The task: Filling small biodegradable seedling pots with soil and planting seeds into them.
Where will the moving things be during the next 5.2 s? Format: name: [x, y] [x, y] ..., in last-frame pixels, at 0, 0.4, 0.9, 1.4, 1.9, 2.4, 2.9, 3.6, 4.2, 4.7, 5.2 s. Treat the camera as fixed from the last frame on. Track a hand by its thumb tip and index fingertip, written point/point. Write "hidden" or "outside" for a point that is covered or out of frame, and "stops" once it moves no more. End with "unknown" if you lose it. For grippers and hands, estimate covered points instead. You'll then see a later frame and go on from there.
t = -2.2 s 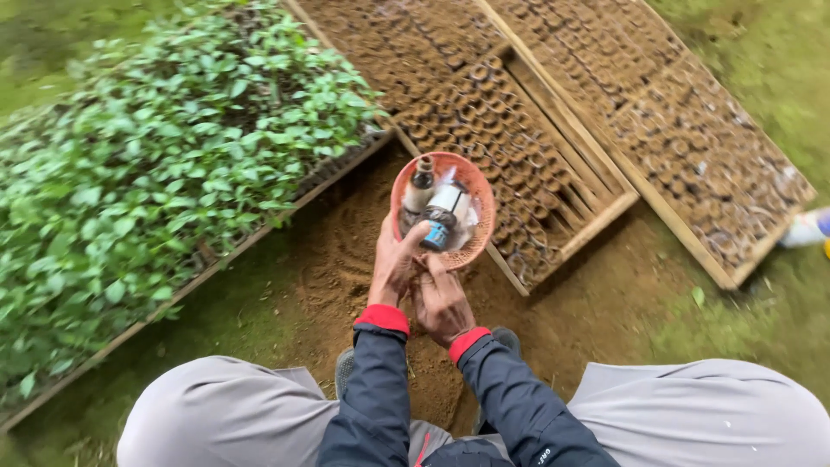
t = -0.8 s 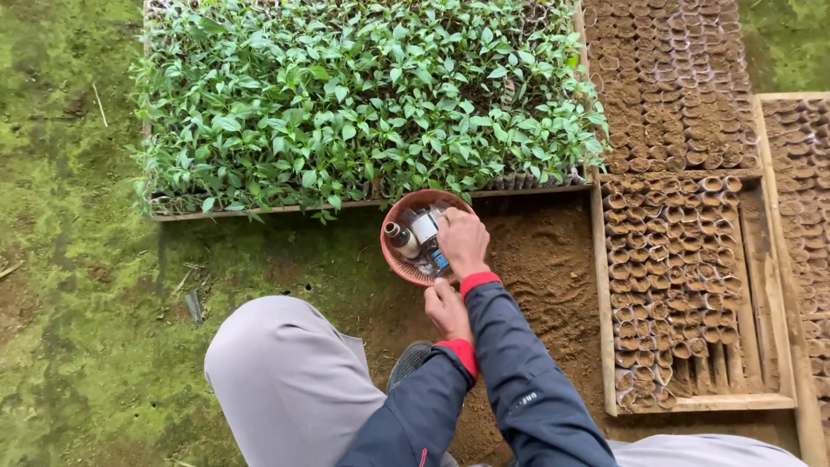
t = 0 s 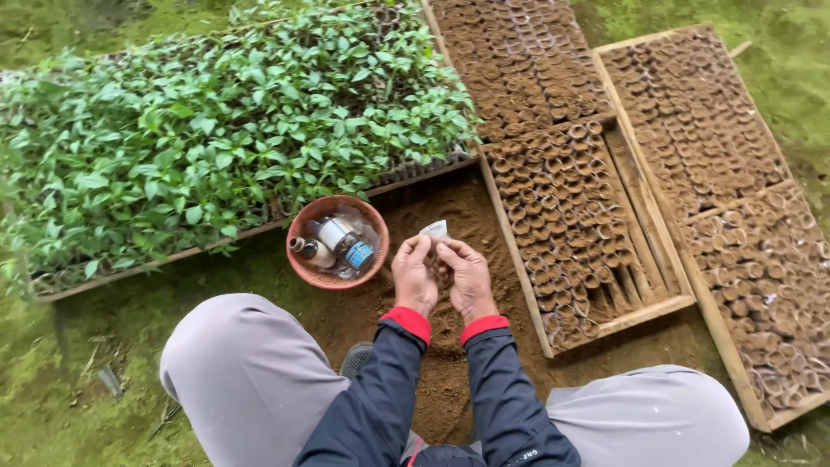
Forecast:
small translucent seedling pot sleeve: [434, 232] [458, 249] [467, 254] [463, 248] [459, 249] [458, 251] [459, 268] [442, 234] [442, 229] [448, 241] [453, 245]
left hand: [424, 237]/[422, 239] [451, 243]/[447, 238] [454, 250]/[451, 246] [461, 259]/[461, 252] [452, 259]/[452, 256] [456, 259]/[448, 249] [454, 266]/[450, 272] [433, 230]/[429, 237] [432, 228]/[432, 232] [437, 238]/[438, 239] [447, 247]/[445, 252]
right hand: [439, 247]/[442, 242] [473, 250]/[467, 251] [468, 249]/[473, 251] [466, 251]/[463, 250] [457, 249]/[458, 249] [459, 256]/[457, 256] [462, 266]/[463, 267] [404, 320]/[419, 286] [421, 258]/[424, 238] [450, 284]/[452, 266] [452, 260]/[460, 255]

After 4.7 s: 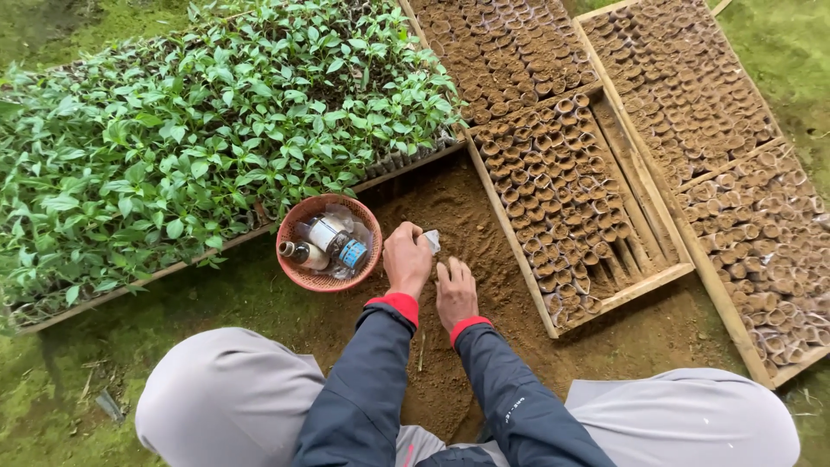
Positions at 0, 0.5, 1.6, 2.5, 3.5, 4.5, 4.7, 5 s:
small translucent seedling pot sleeve: [432, 241] [438, 245] [447, 259] [449, 260] [443, 258] [433, 248] stops
left hand: [420, 239]/[422, 240] [432, 247]/[430, 252] [440, 263]/[441, 266] [443, 262]/[446, 262] [435, 250]/[440, 250] [423, 242]/[431, 236] [419, 240]/[430, 236] [417, 238]/[429, 236]
right hand: [439, 282]/[439, 264] [438, 260]/[446, 254] [455, 257]/[454, 252] [463, 268]/[457, 254] [453, 273]/[450, 269] [437, 291]/[466, 271] [436, 307]/[452, 291] [451, 290]/[451, 282]

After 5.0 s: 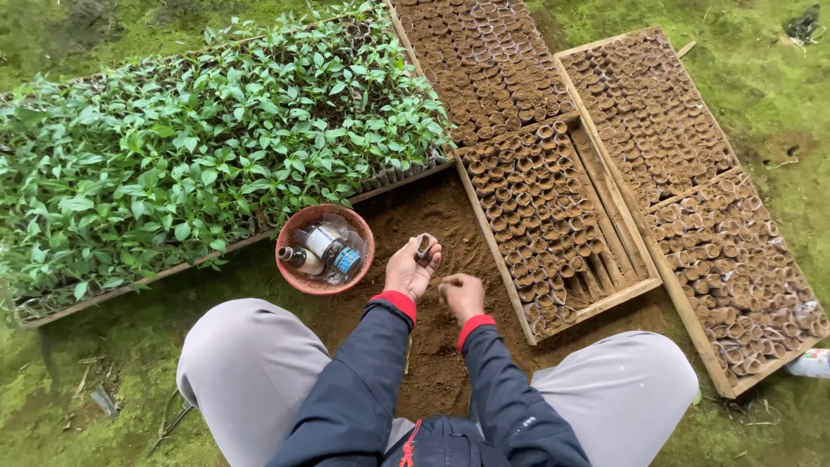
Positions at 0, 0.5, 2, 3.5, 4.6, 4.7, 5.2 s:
small translucent seedling pot sleeve: [424, 246] [425, 245] [428, 246] [431, 242] [437, 248] stops
left hand: [412, 237]/[423, 236] [412, 234]/[420, 232] [414, 235]/[422, 237] [420, 234]/[429, 228] [425, 240]/[433, 232] stops
right hand: [443, 289]/[443, 281] [445, 238]/[443, 231] [445, 237]/[441, 231] [445, 235]/[444, 241] [447, 244]/[449, 254] stops

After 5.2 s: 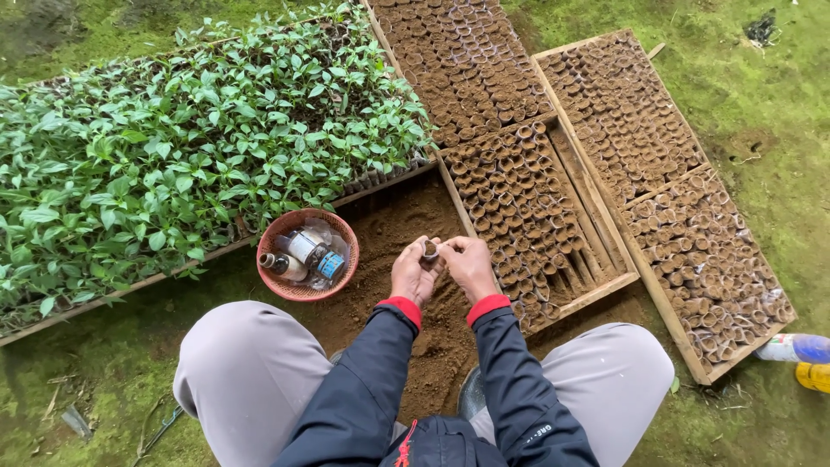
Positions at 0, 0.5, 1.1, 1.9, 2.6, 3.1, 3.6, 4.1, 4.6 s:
right hand: [440, 248]/[441, 253] [442, 245]/[437, 239] [442, 250]/[438, 242] [435, 258]/[430, 245] [441, 270]/[452, 257] [420, 303]/[428, 293] [450, 260]/[451, 257] [434, 231]/[430, 225] [436, 230]/[431, 223]

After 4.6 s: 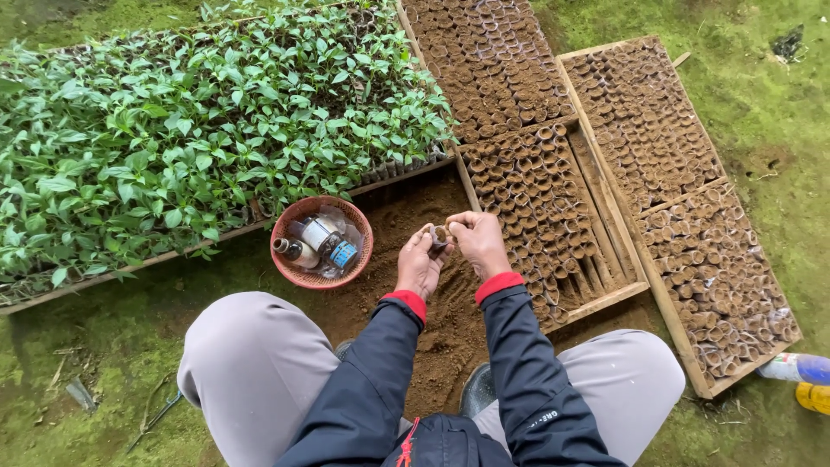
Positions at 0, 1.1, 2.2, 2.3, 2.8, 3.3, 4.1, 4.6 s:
small translucent seedling pot sleeve: [437, 240] [439, 239] [434, 240] [436, 240] [438, 240] [443, 242] [508, 252] [593, 250]
left hand: [426, 232]/[429, 224] [423, 233]/[426, 226] [421, 232]/[425, 226] [421, 232]/[425, 225] [423, 232]/[426, 226] [435, 233]/[437, 226] [502, 249]/[506, 249] [554, 258]/[552, 257]
right hand: [453, 227]/[447, 220] [455, 232]/[462, 227] [454, 267]/[453, 261] [461, 249]/[459, 244] [453, 232]/[453, 224] [445, 236]/[453, 228] [514, 246]/[510, 243] [602, 247]/[601, 244]

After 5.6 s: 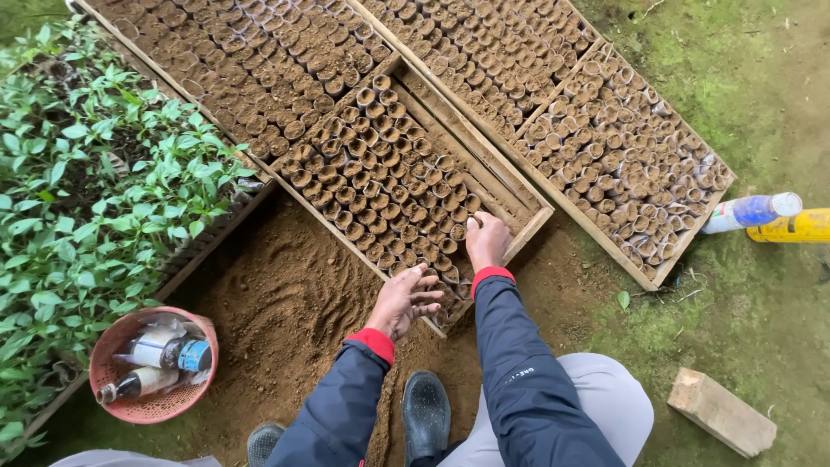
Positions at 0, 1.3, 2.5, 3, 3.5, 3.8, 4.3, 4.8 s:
small translucent seedling pot sleeve: hidden hidden [182, 334] [250, 321] [288, 315] stops
left hand: [417, 271]/[423, 266] [256, 328]/[281, 325] [177, 362]/[190, 356] [246, 326]/[236, 320] [279, 318]/[267, 309] [293, 323]/[292, 311] stops
right hand: [469, 220]/[473, 215] [311, 323]/[323, 332] [199, 329]/[198, 332] [267, 322]/[266, 320] [287, 320]/[289, 318] [285, 323]/[290, 321] [293, 319]/[295, 318] [290, 328]/[287, 329]

